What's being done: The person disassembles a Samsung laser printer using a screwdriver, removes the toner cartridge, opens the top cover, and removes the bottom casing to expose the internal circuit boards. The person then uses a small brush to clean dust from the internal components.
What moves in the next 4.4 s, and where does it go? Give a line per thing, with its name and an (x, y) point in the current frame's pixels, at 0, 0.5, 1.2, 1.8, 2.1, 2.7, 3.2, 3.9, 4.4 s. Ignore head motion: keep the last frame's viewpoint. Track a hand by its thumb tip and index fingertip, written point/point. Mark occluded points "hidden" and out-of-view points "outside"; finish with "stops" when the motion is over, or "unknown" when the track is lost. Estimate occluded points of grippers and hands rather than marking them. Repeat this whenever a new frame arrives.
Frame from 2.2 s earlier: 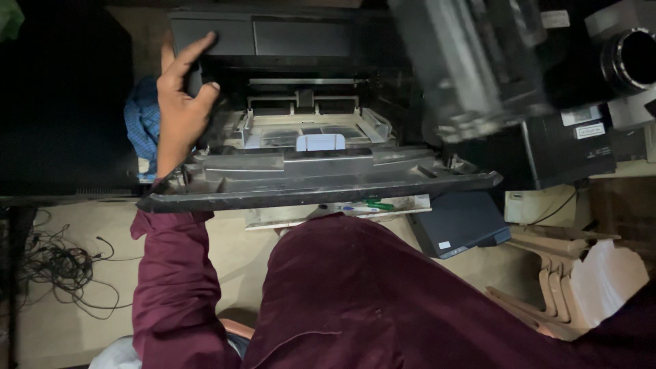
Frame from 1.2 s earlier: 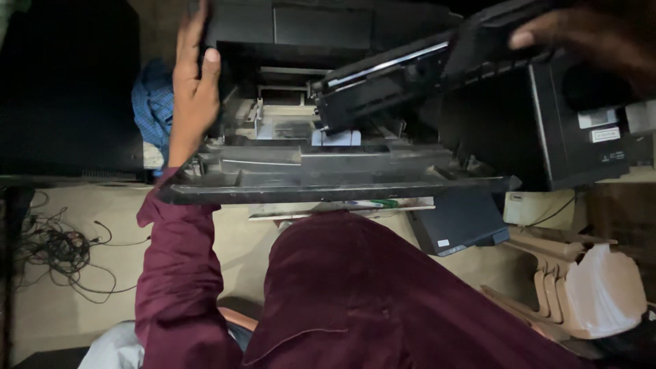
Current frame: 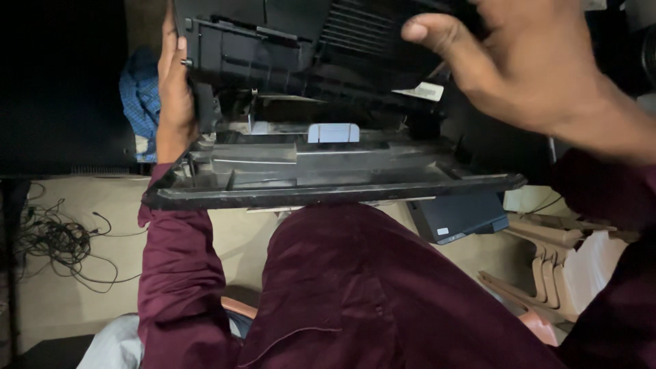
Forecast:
black Samsung laser printer: (323, 113) (326, 110) (324, 112) (326, 108) (322, 98) (325, 110) (322, 87) (319, 100) (313, 103)
black toner cartridge: (323, 56) (325, 71) (310, 84) (324, 74) (328, 65) (332, 72) hidden hidden hidden
left hand: (182, 40)/(176, 0) (187, 45)/(181, 8) (191, 54)/(182, 17) (217, 61)/(189, 25) (221, 59)/(190, 29) (209, 77)/(198, 41) (139, 108)/(182, 67) (207, 130)/(175, 97) (218, 136)/(191, 108)
right hand: (414, 35)/(434, 22) (399, 56)/(411, 31) (347, 78)/(358, 61) (350, 89)/(355, 75) (425, 76)/(429, 55) (450, 140)/(457, 100) (430, 107)/(454, 88) (465, 121)/(438, 103) (428, 60)/(396, 63)

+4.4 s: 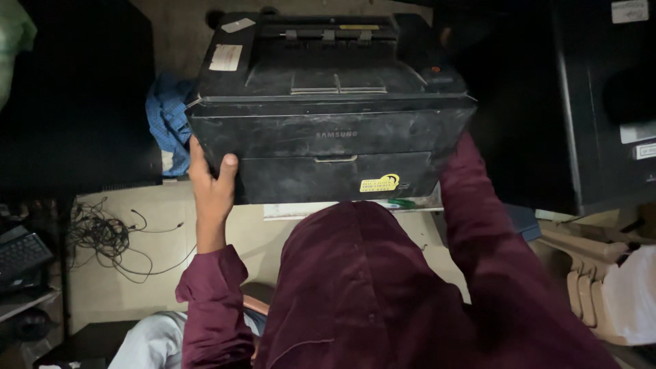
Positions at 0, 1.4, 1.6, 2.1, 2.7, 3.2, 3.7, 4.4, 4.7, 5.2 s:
black Samsung laser printer: (330, 113) (350, 137) (357, 137) (371, 123) (386, 119) (378, 120) (374, 120) (364, 124) (372, 122) (330, 127)
left hand: (233, 151)/(209, 122) (213, 71)/(234, 66) (251, 73)/(266, 76) (302, 82)/(320, 81) (300, 110)/(263, 57) (320, 116)/(272, 73) (316, 108)/(268, 64) (319, 111)/(276, 70) (320, 102)/(306, 72) (245, 97)/(213, 61)
right hand: (455, 64)/(420, 66) (494, 114)/(500, 99) (495, 117)/(511, 100) (477, 103)/(513, 88) (476, 94)/(504, 60) (481, 124)/(507, 78) (493, 132)/(494, 103) (456, 109)/(426, 108) (450, 108)/(421, 109) (441, 110)/(413, 111)

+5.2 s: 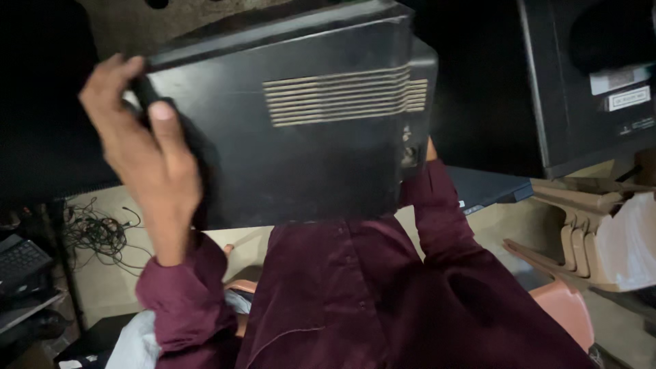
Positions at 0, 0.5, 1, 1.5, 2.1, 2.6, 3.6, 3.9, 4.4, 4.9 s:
black Samsung laser printer: (292, 121) (266, 122) (303, 93) (303, 82) (292, 88) (277, 95) (200, 103) (199, 100) (192, 94) (191, 94)
large green-handled screwdriver: hidden hidden (353, 180) (353, 180) (353, 180) (353, 180) (340, 175) (341, 178) (360, 189) (344, 179)
left hand: (169, 107)/(135, 70) (130, 94)/(80, 50) (154, 82)/(141, 60) (160, 71)/(163, 56) (203, 84)/(203, 65) (177, 128)/(141, 68) (39, 64)/(38, 61) (38, 63)/(35, 63) (22, 51)/(34, 51) (45, 47)/(45, 51)
right hand: (416, 90)/(389, 93) (432, 87)/(420, 84) (429, 94)/(455, 66) (430, 98)/(451, 65) (394, 108)/(422, 74) (419, 141)/(422, 98) (347, 176)/(344, 172) (348, 179)/(345, 173) (372, 200)/(366, 185) (353, 188)/(349, 173)

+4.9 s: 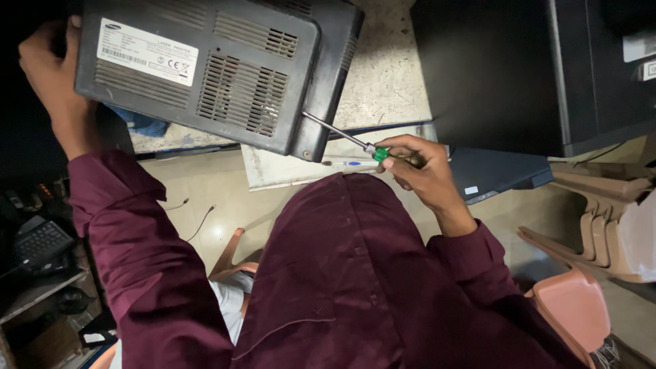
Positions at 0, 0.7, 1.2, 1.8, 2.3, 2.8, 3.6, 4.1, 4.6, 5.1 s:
black Samsung laser printer: (213, 74) (215, 70) (218, 70) (219, 68) (222, 71) (219, 69) (226, 79) (222, 69) stops
large green-handled screwdriver: (374, 152) (377, 152) (382, 155) (382, 149) (384, 142) (383, 143) (382, 150) (387, 147) (382, 146) (390, 145)
left hand: (73, 27)/(73, 32) (75, 26)/(78, 34) (82, 22)/(71, 24) (78, 32)/(77, 30) (86, 26)/(77, 26) (89, 36)/(66, 32) (95, 64)/(61, 48) (95, 51)/(57, 32) (101, 33)/(66, 29) (95, 34)/(65, 26)
right hand: (383, 162)/(379, 146) (385, 162)/(378, 148) (392, 166)/(386, 149) (404, 150)/(380, 143) (390, 150)/(368, 134) (396, 153)/(375, 132) (387, 164)/(381, 137) (406, 149)/(385, 144) (386, 159)/(380, 132) (414, 155)/(395, 144)

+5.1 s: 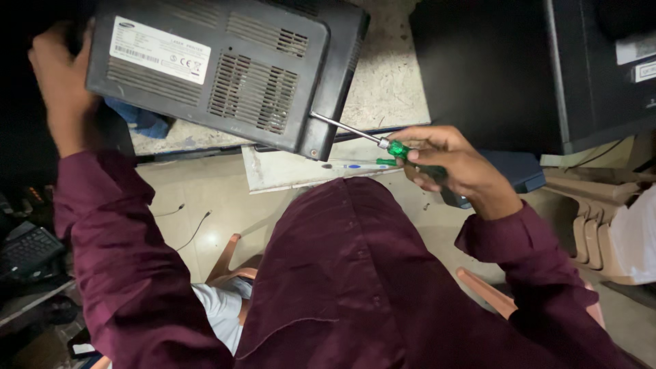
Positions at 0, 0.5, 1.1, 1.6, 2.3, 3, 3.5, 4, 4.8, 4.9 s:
black Samsung laser printer: (223, 72) (219, 74) (222, 79) (216, 65) (208, 56) (212, 57) stops
large green-handled screwdriver: (386, 145) (385, 152) (380, 151) (386, 155) (381, 149) (382, 159) (387, 153) (384, 151) stops
left hand: (93, 37)/(64, 30) (298, 76)/(283, 15) (300, 81)/(289, 21) (303, 81)/(291, 15) (310, 79)/(302, 16) (313, 83)/(307, 21) stops
right hand: (410, 154)/(391, 144) (408, 147)/(384, 149) (395, 164)/(383, 142) (403, 170)/(382, 147) (392, 164)/(382, 137) (400, 166)/(401, 160) (391, 160)/(377, 153) (395, 159)/(393, 152) (392, 164)/(395, 155) (391, 162)/(399, 151)

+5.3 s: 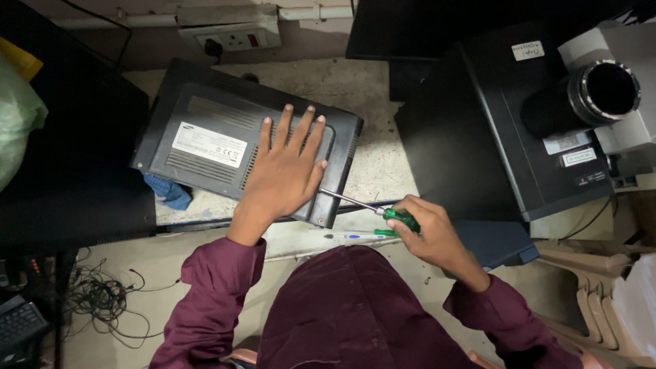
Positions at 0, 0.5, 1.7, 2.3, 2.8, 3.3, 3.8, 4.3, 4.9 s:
left hand: (323, 162)/(318, 118) (324, 161)/(319, 117) (324, 161)/(320, 117) (324, 161)/(320, 117) (323, 161)/(320, 116) (323, 160)/(319, 116) (324, 161)/(320, 117) (318, 199)/(319, 184) (322, 190)/(325, 177)

